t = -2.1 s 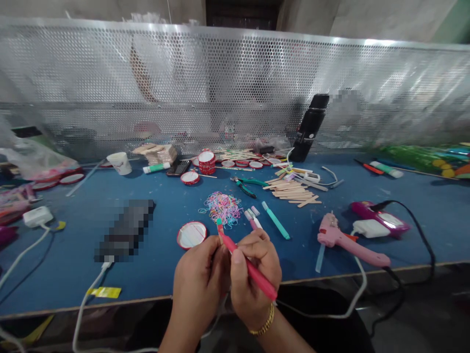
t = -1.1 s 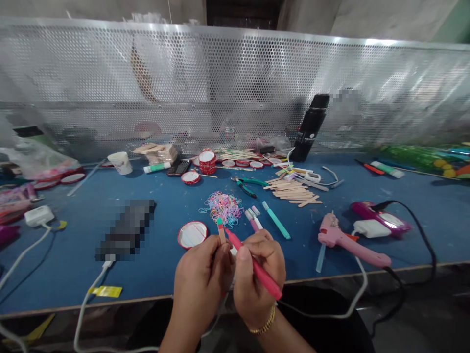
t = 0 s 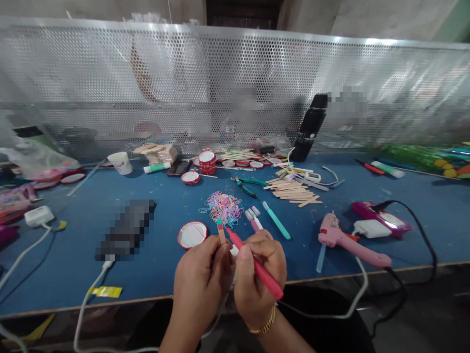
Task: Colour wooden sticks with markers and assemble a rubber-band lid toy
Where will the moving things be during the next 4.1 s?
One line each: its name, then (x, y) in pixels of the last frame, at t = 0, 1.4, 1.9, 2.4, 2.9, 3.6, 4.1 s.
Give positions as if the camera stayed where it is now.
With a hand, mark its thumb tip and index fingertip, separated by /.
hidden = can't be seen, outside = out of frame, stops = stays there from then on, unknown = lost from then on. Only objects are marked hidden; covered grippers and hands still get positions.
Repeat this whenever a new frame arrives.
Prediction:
pink-red marker: (255, 263) (249, 264) (253, 260) (249, 263) (251, 260) (257, 245) (254, 252)
left hand: (225, 245)/(225, 265) (224, 245)/(225, 261) (225, 245)/(224, 264) (224, 245)/(224, 263) (224, 245)/(224, 262) (223, 237)/(231, 252) (226, 238)/(228, 259)
right hand: (246, 249)/(244, 258) (240, 249)/(239, 257) (245, 247)/(244, 254) (241, 250)/(240, 257) (243, 247)/(242, 257) (247, 240)/(244, 234) (245, 244)/(244, 239)

